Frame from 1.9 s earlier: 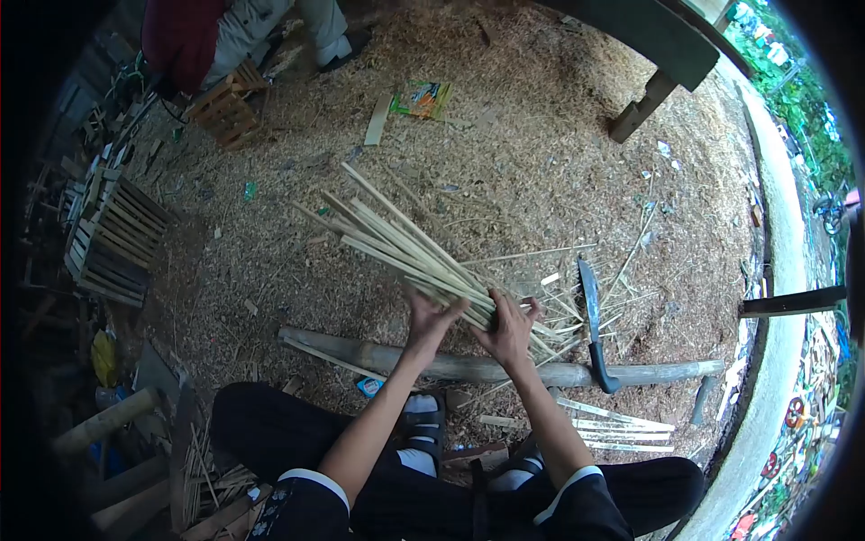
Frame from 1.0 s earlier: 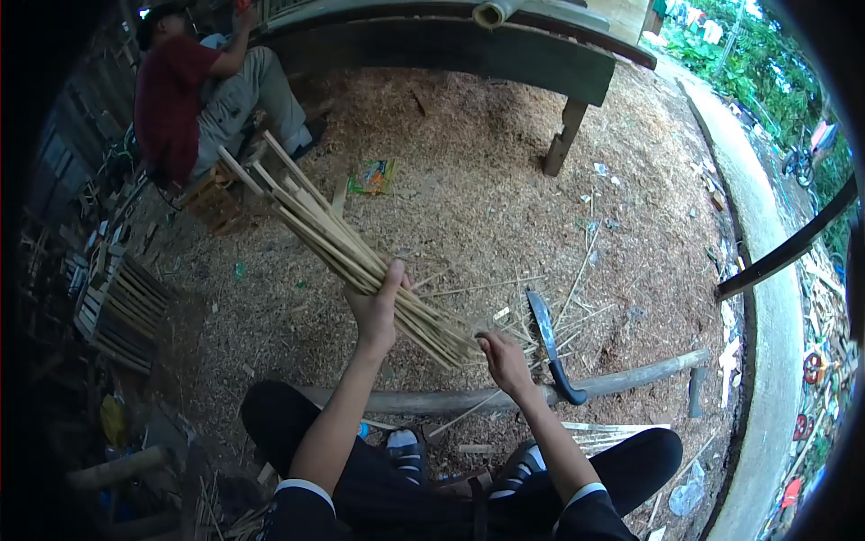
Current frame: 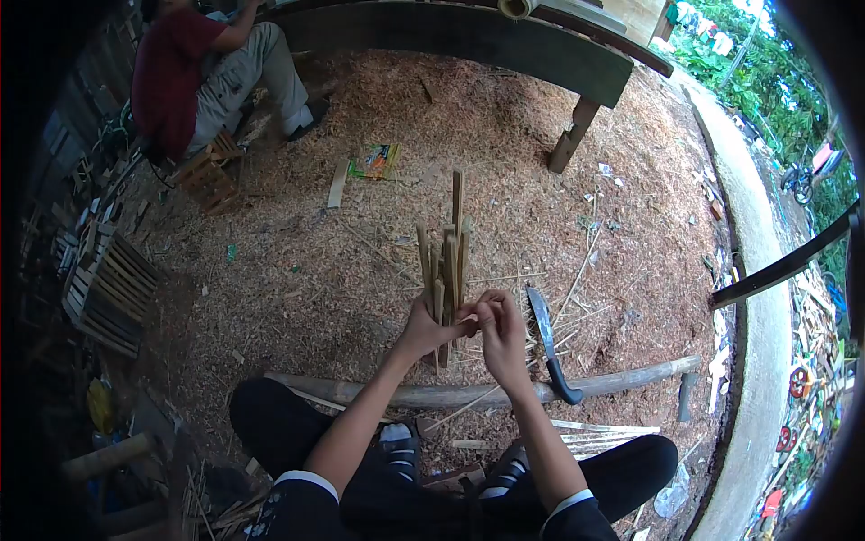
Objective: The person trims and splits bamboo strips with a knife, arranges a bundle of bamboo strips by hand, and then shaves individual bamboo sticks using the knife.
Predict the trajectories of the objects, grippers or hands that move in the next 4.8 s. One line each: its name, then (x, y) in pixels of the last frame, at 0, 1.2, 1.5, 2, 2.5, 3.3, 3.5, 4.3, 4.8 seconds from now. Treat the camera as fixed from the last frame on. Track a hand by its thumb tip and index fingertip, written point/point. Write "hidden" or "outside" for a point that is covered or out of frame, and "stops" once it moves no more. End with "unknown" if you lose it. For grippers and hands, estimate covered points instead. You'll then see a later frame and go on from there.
bundle of bamboo strips: (445, 277) (450, 307) (466, 296) (389, 279) (377, 299) (391, 283) (397, 280) (402, 270) (402, 272)
long narrow bamboo strip: hidden (494, 265) (494, 265) (494, 265) (494, 265) (505, 261) (501, 268) (469, 193) (455, 237)
left hand: (479, 323)/(467, 291) (466, 339)/(446, 287) (465, 333)/(421, 271) (401, 306)/(398, 293) (394, 321)/(392, 309) (409, 305)/(406, 308) (413, 306)/(409, 305) (422, 294)/(417, 298) (429, 299)/(422, 298)
right hand: (482, 298)/(478, 293) (420, 354)/(437, 295) (422, 309)/(433, 302) (355, 304)/(371, 252) (347, 322)/(361, 288) (465, 318)/(484, 310) (468, 328)/(487, 319) (444, 341)/(452, 310) (445, 324)/(437, 320)

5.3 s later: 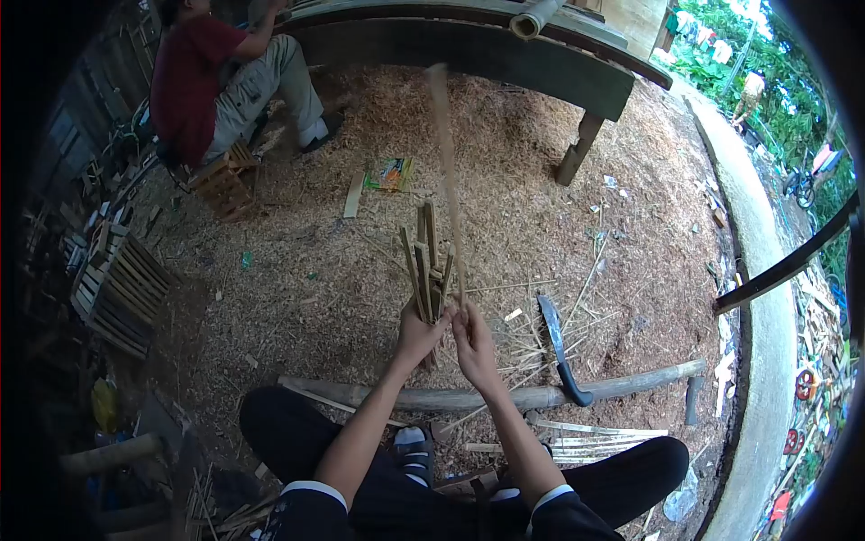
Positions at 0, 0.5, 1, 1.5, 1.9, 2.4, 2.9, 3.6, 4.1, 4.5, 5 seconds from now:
bundle of bamboo strips: (428, 281) (432, 286) (448, 292) (441, 292) (460, 306) (359, 295) (333, 311) (348, 340) (353, 336) (373, 333) (366, 333)
left hand: (449, 304)/(441, 301) (452, 310)/(449, 295) (451, 316)/(450, 288) (467, 319)/(447, 283) (476, 328)/(466, 309) (389, 296)/(376, 291) (305, 300)/(257, 319) (367, 349)/(364, 329) (358, 345)/(354, 323) (368, 346)/(368, 326) (367, 344)/(368, 325)
right hand: (454, 312)/(452, 302) (443, 316)/(448, 294) (431, 323)/(449, 284) (430, 319)/(438, 293) (437, 330)/(441, 310) (412, 360)/(417, 325) (375, 340)/(377, 313) (409, 332)/(394, 305) (509, 324)/(507, 323) (457, 318)/(473, 279) (530, 307)/(529, 310)

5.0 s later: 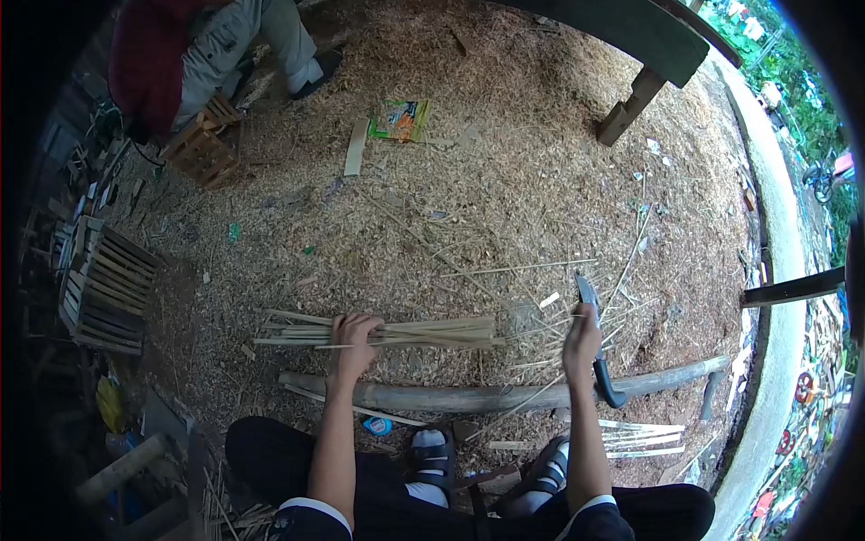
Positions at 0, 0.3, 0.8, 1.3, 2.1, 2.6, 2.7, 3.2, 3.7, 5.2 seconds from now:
bundle of bamboo strips: (378, 331) (378, 329) (377, 339) (366, 339) (350, 339) (354, 315) (347, 325) (344, 321) (343, 325) (366, 324)
black-handled machete: (596, 341) (596, 341) (596, 341) (596, 341) (596, 341) (596, 341) (596, 341) (596, 341) (596, 341) (633, 388)
left hand: (380, 344)/(380, 322) (380, 339)/(377, 315) (391, 348)/(397, 329) (374, 348)/(377, 325) (376, 359)/(390, 344) (320, 330)/(295, 309) (322, 336)/(302, 317) (365, 342)/(355, 323) (340, 353)/(329, 336) (547, 381)/(552, 375)
right hand: (580, 307)/(576, 309) (532, 339)/(564, 288) (417, 347)/(417, 304) (540, 307)/(544, 300) (432, 392)/(428, 344) (348, 379)/(369, 350) (351, 390)/(364, 354) (411, 354)/(416, 335) (377, 360)/(379, 341) (624, 445)/(635, 437)

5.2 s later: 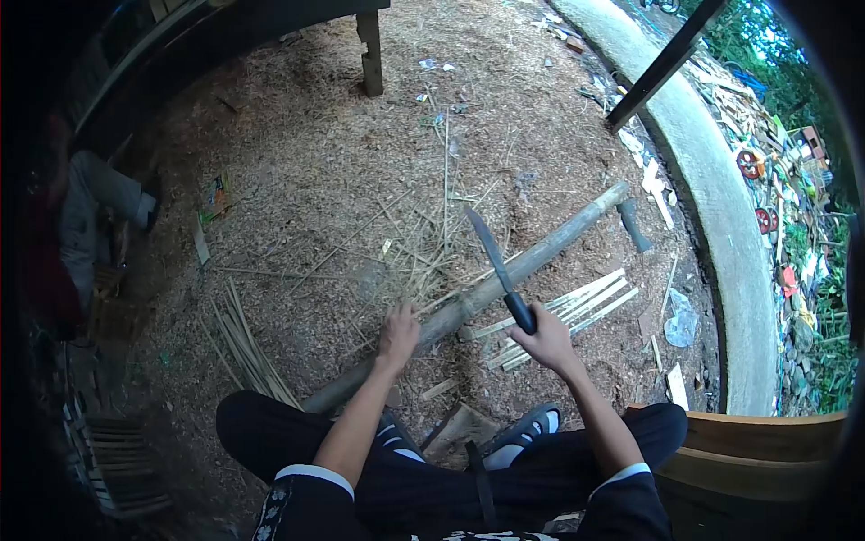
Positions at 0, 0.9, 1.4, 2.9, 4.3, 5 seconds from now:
black-handled machete: (500, 270) (546, 251) (507, 253) (582, 283) (598, 238) (489, 228)
flat wide bamboo slat: (561, 300) (561, 300) (561, 300) (561, 300) (503, 246) (408, 210)
thin bamboo sliver: hidden (476, 227) (446, 211) hidden hidden hidden
left hand: (411, 315)/(412, 308) (445, 280)/(443, 286) (405, 284)/(401, 307) (494, 317)/(489, 297) (520, 220)/(516, 210) (359, 215)/(353, 202)
right hand: (513, 327)/(528, 312) (535, 308)/(539, 290) (502, 294)/(503, 290) (571, 306)/(569, 309) (585, 286)/(587, 283) (476, 308)/(484, 299)

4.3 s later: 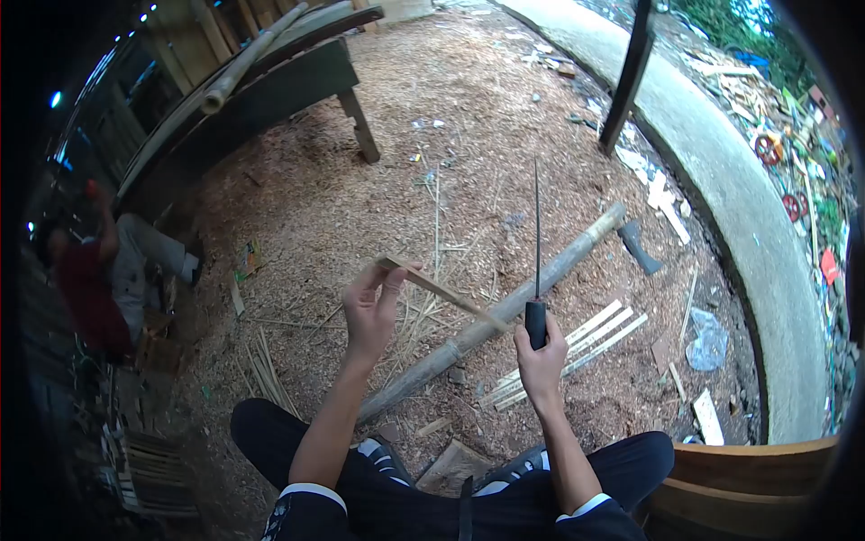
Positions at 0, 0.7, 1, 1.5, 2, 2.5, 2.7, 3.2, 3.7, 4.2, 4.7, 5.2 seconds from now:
black-handled machete: (537, 270) (400, 278) (322, 248) (264, 241) (254, 250) (290, 257) (274, 259) (253, 272) (252, 281) (240, 284) (245, 278) (251, 268)
flat wide bamboo slat: (439, 291) (318, 273) (296, 283) (263, 324) (232, 330) (258, 298) (265, 296) (262, 293) (256, 294) (255, 295) (256, 296) (284, 285)
left hand: (410, 268)/(410, 259) (287, 278)/(284, 269) (259, 273)/(245, 266) (246, 301)/(226, 300) (226, 308)/(216, 298) (247, 289)/(240, 276) (252, 288)/(246, 276) (252, 287)/(244, 277) (249, 287)/(237, 275) (246, 289)/(236, 279) (245, 289)/(235, 280) (279, 289)/(276, 279)
right hand: (520, 321)/(528, 318) (396, 345)/(403, 338) (324, 322)/(329, 313) (276, 306)/(280, 296) (270, 306)/(280, 299) (304, 316)/(316, 309) (289, 320)/(305, 319) (276, 310)/(287, 330) (272, 332)/(289, 330) (262, 339)/(279, 333) (267, 326)/(285, 337) (273, 317)/(286, 322)

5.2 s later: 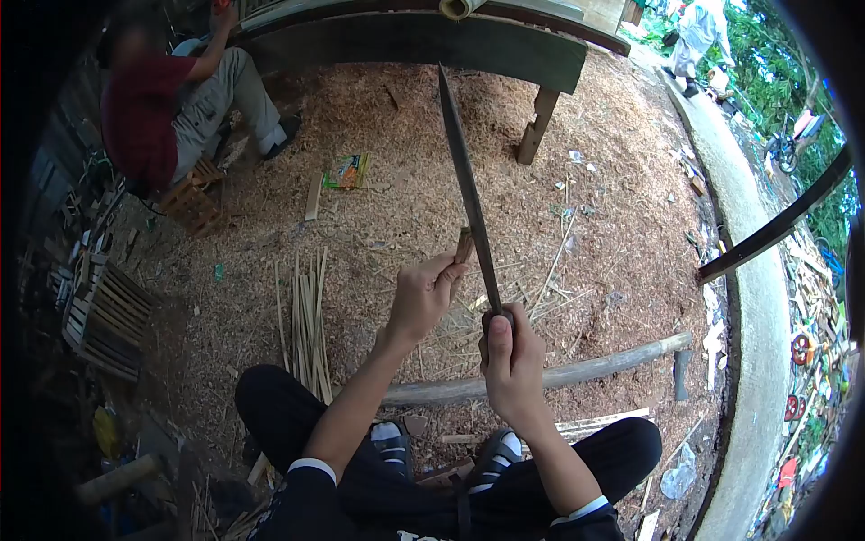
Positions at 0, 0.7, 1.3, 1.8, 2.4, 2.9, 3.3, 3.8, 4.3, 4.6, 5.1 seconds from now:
black-handled machete: (481, 237) (480, 235) (479, 240) (489, 237) (479, 242) (483, 232) (489, 227) (502, 229) (516, 227) (485, 227) (480, 226)
flat wide bamboo slat: (461, 260) (462, 259) (465, 270) (468, 263) (464, 268) (467, 263) (467, 257) (473, 248) (484, 236) (466, 253) (457, 248)
left hand: (463, 264)/(463, 251) (467, 261)/(467, 249) (468, 269)/(471, 266) (471, 266)/(474, 263) (465, 268)/(465, 260) (465, 273)/(462, 261) (460, 271)/(456, 253) (463, 274)/(460, 253) (460, 276)/(459, 256) (451, 272)/(450, 254) (439, 274)/(438, 255)
right hand: (492, 315)/(487, 321) (492, 311)/(488, 322) (486, 323)/(487, 324) (494, 321)/(494, 321) (491, 326)/(491, 326) (488, 309)/(491, 309) (491, 299)/(494, 301) (510, 301)/(507, 312) (535, 303)/(512, 319) (490, 281)/(493, 292) (488, 303)/(490, 305)

